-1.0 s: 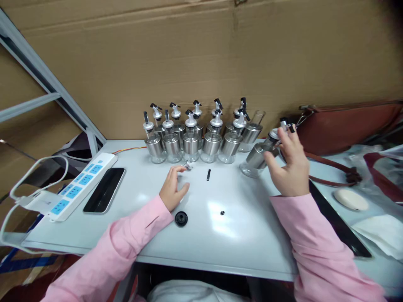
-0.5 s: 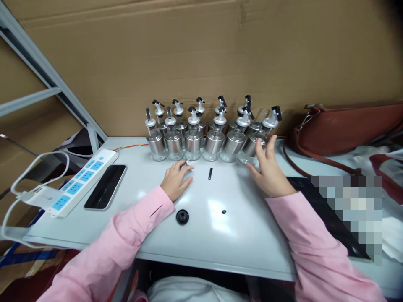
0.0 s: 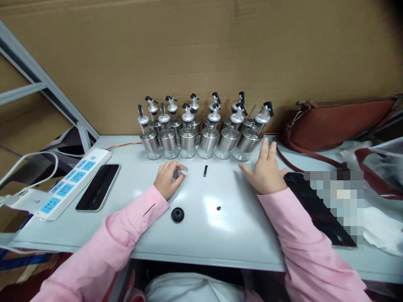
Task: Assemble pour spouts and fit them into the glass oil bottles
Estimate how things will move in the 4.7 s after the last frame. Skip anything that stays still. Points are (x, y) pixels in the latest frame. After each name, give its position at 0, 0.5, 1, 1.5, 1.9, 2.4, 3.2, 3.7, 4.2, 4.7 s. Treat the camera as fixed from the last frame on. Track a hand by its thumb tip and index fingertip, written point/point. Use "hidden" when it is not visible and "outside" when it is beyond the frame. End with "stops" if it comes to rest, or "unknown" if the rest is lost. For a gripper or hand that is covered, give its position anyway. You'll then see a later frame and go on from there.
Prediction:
silver pour spout body: (181, 172) (182, 175) (190, 181) (196, 193) (199, 192) (199, 194) (198, 194) (198, 194) (198, 193) (199, 197)
small black spout cap: (219, 208) (219, 208) (219, 208) (219, 208) (219, 208) (219, 209) (208, 184) (206, 184) (206, 183) (207, 187)
left hand: (183, 175)/(182, 172) (185, 178)/(185, 171) (186, 183)/(195, 183) (193, 191)/(194, 192) (204, 213)/(197, 196) (203, 212)/(197, 197) (203, 212)/(197, 197) (203, 213)/(197, 197) (204, 213)/(199, 196) (205, 215)/(198, 202)
right hand: (240, 163)/(266, 139) (249, 158)/(277, 137) (205, 179)/(203, 174) (203, 188)/(197, 184) (204, 186)/(199, 185) (219, 213)/(216, 208) (207, 187)/(208, 178) (208, 188)/(201, 172) (208, 183)/(196, 186) (207, 186)/(197, 189)

